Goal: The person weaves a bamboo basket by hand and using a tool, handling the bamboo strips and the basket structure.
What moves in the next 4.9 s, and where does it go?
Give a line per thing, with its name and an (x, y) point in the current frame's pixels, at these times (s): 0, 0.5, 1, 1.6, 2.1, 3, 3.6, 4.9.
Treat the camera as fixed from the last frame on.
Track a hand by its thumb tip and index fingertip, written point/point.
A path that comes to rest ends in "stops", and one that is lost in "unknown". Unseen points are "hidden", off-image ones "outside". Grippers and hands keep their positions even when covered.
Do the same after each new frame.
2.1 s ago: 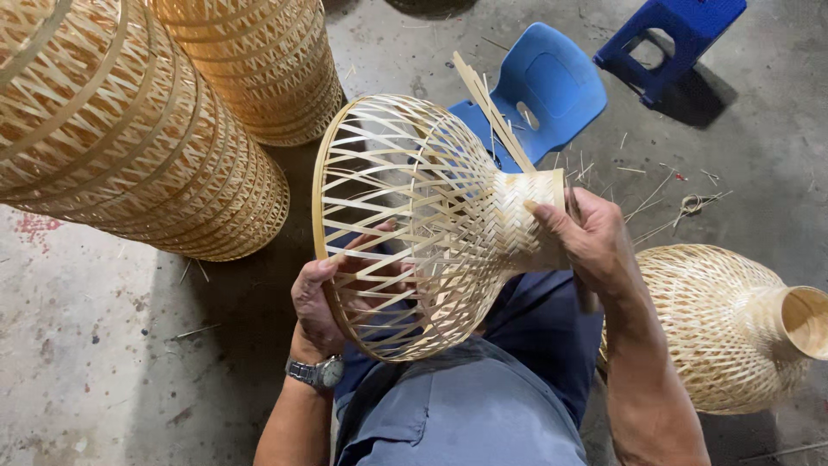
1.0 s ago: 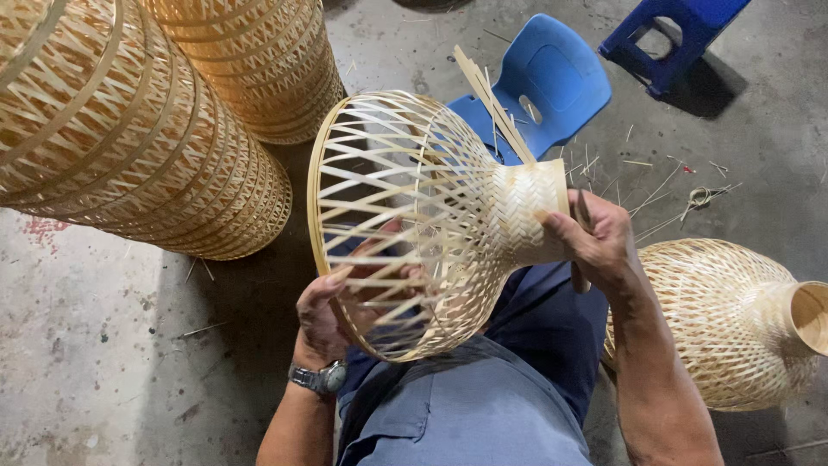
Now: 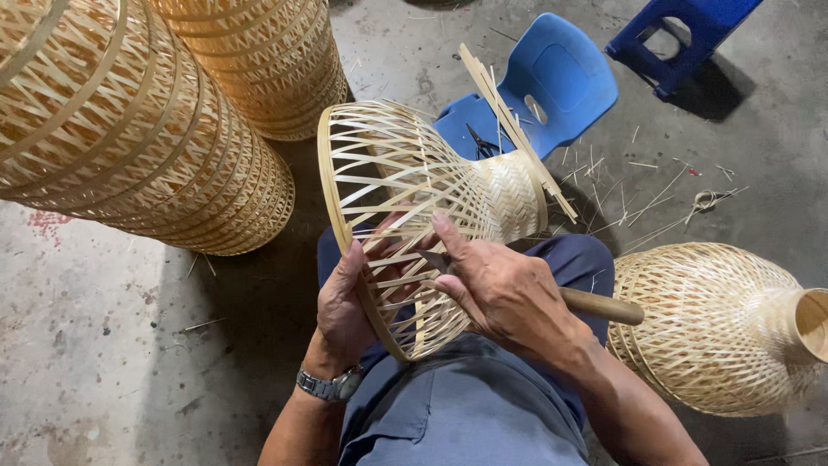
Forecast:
woven bamboo basket: (422, 217) (428, 217) (425, 222) (430, 221) (435, 221) stops
wooden-handled knife: (550, 291) (549, 291) (555, 283) (553, 271) (572, 260) (781, 262) (589, 298) (573, 300)
left hand: (350, 239)/(406, 213) (352, 240)/(408, 214) (342, 244)/(404, 215) (344, 245)/(409, 217) (348, 249)/(412, 226) (332, 254)/(398, 231) (330, 255)/(396, 233) (334, 258)/(405, 236)
right hand: (437, 285)/(440, 211) (440, 283)/(419, 233) (467, 253)/(453, 217) (483, 259)/(484, 198) (469, 270)/(438, 235) (619, 115)/(659, 66) (505, 262)/(507, 225) (471, 273)/(464, 210)

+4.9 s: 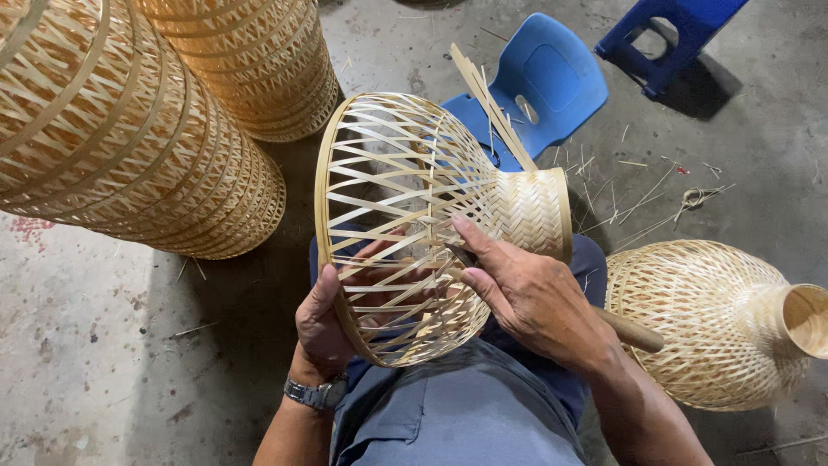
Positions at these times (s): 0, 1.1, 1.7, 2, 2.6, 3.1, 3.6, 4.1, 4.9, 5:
woven bamboo basket: (432, 227) (435, 224) (438, 223) (431, 226) (432, 225) (429, 224) (428, 223) (416, 225) (447, 213) (449, 210)
wooden-handled knife: (569, 302) (579, 285) (600, 286) (604, 273) (611, 268) (613, 267) (603, 264) (538, 248) (599, 260) (599, 256)
left hand: (328, 262)/(400, 238) (329, 271)/(403, 246) (332, 270)/(406, 247) (329, 264)/(403, 243) (341, 261)/(410, 239) (340, 261)/(410, 238) (332, 258)/(402, 236) (313, 251)/(380, 230) (332, 254)/(356, 228) (342, 261)/(358, 228)
right hand: (467, 275)/(459, 211) (455, 276)/(444, 206) (465, 273)/(430, 226) (489, 230)/(468, 181) (471, 267)/(450, 189) (467, 260)/(437, 196) (479, 237)/(445, 198) (491, 236)/(487, 193) (563, 220)/(565, 212) (565, 217)/(568, 208)

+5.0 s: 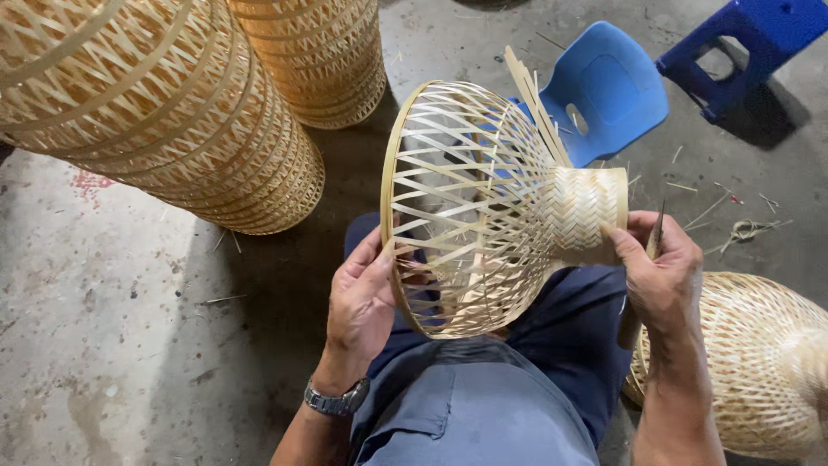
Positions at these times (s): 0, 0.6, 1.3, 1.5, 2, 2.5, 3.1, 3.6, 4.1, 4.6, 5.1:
woven bamboo basket: (494, 211) (458, 212) (456, 213) (451, 213) (431, 215) (441, 216) (478, 209) (477, 208) (451, 202) (457, 204) (461, 205)
wooden-handled knife: (644, 274) (605, 312) (555, 325) (550, 324) (552, 313) (592, 298) (598, 288) (586, 293) (561, 308) (534, 310) (538, 310)
left hand: (384, 249)/(402, 219) (403, 252)/(414, 215) (409, 255)/(411, 216) (412, 256)/(408, 216) (398, 255)/(381, 213) (387, 243)/(379, 202) (400, 220)/(401, 175) (399, 223)/(402, 176) (372, 221)/(371, 177) (381, 235)/(375, 188) (385, 235)/(381, 187)
right hand: (612, 230)/(615, 222) (548, 255)/(552, 216) (453, 288)/(448, 236) (463, 291)/(456, 245) (498, 279)/(488, 247) (552, 254)/(561, 211) (486, 285)/(466, 230) (481, 274)/(464, 233) (499, 268)/(514, 207) (475, 285)/(491, 217) (482, 287)/(496, 220)

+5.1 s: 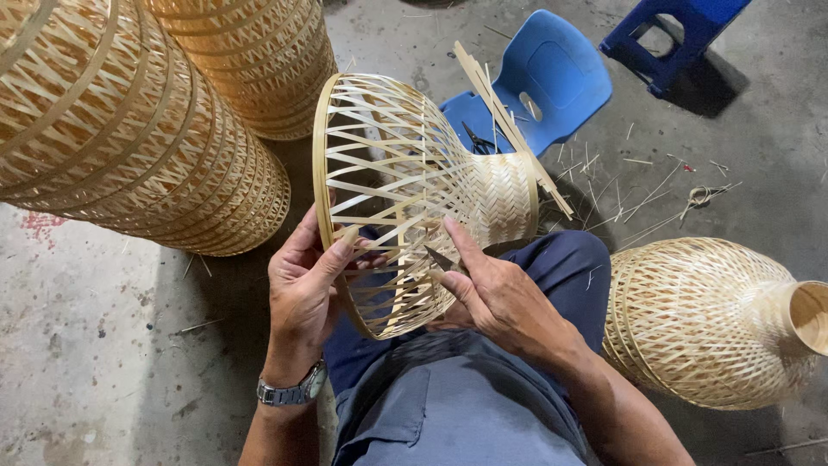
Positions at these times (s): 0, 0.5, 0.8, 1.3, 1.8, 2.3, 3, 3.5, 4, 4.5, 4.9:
woven bamboo basket: (417, 202) (421, 203) (420, 204) (393, 200) (387, 201) (387, 202) (379, 202) stops
wooden-handled knife: (502, 295) (505, 292) (505, 292) (489, 296) (480, 289) (484, 289) (479, 291) (479, 289) (478, 291) (507, 301) (512, 300)
left hand: (345, 239)/(337, 193) (349, 242)/(343, 194) (351, 244)/(341, 197) (330, 243)/(318, 198) (321, 245)/(308, 201) (324, 246)/(312, 202) (314, 249)/(302, 205) (319, 250)/(306, 207) (316, 250)/(304, 207) (301, 256)/(288, 212) (306, 260)/(292, 215)
right hand: (446, 279)/(453, 213) (453, 274)/(456, 208) (452, 273)/(452, 212) (433, 271)/(429, 229) (425, 272)/(425, 212) (427, 270)/(417, 218) (420, 276)/(418, 216) (422, 272)/(415, 216) (418, 271)/(408, 234) (419, 280)/(416, 218) (418, 281)/(426, 253)

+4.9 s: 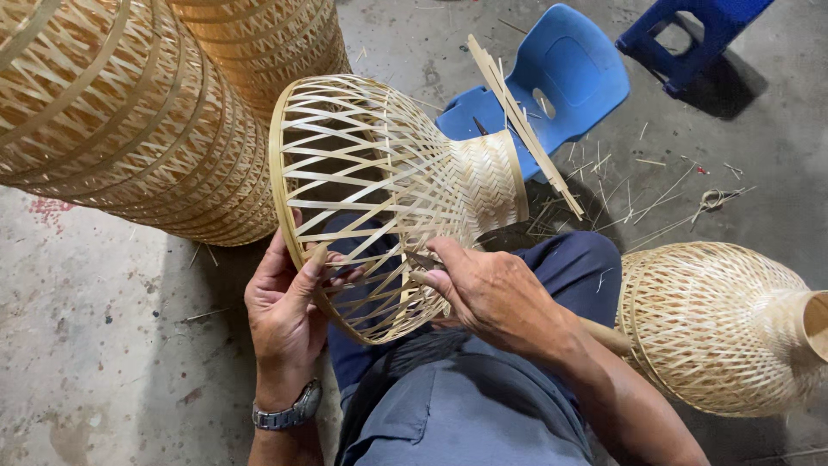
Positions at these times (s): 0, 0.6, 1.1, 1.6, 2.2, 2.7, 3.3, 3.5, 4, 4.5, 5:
woven bamboo basket: (388, 201) (385, 203) (378, 201) (381, 200) (376, 202) (378, 201) (390, 205) (390, 203) (410, 202) (403, 204) (423, 196)
wooden-handled knife: (524, 303) (511, 310) (490, 299) (503, 298) (486, 301) (495, 293) (513, 276) (511, 277) (565, 221) (580, 243) (574, 253)
left hand: (314, 256)/(301, 210) (318, 256)/(306, 212) (308, 255)/(296, 211) (310, 256)/(298, 212) (312, 258)/(299, 214) (300, 251)/(287, 208) (295, 242)/(291, 198) (296, 236)/(293, 193) (311, 224)/(315, 183) (294, 222)/(299, 185) (310, 240)/(314, 198)
right hand: (428, 280)/(437, 252) (417, 280)/(408, 228) (420, 277)/(409, 233) (419, 280)/(407, 222) (413, 278)/(402, 235) (438, 266)/(427, 235) (426, 280)/(409, 224) (422, 283)/(397, 235) (441, 216)/(408, 193) (534, 209)/(534, 210) (536, 221)/(537, 205)

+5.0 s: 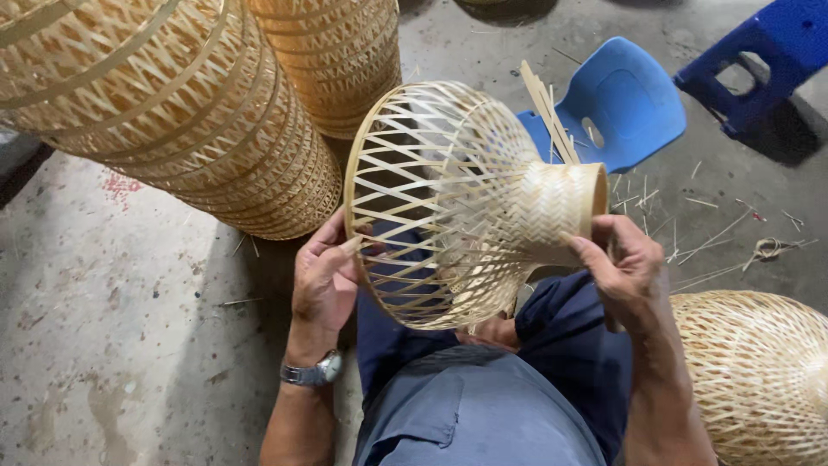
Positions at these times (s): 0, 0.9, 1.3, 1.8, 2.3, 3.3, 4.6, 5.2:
woven bamboo basket: (463, 207) (490, 222) (488, 216) (490, 208) (487, 215) (493, 205) (493, 210) (490, 221)
wooden-handled knife: (612, 278) (622, 266) (640, 275) (639, 292) (616, 294) (615, 302) (619, 300) (605, 292)
left hand: (351, 240)/(357, 200) (360, 231)/(364, 205) (362, 231)/(369, 214) (365, 240)/(377, 218) (370, 249)/(379, 232) (378, 233)/(390, 219) (377, 243)/(390, 226) (417, 250)/(387, 216)
right hand: (575, 242)/(577, 227) (581, 238)/(597, 228) (597, 249)/(606, 235) (597, 273)/(611, 258) (579, 278)/(588, 265) (579, 287)/(586, 276) (581, 284)/(584, 269) (571, 274)/(573, 265)

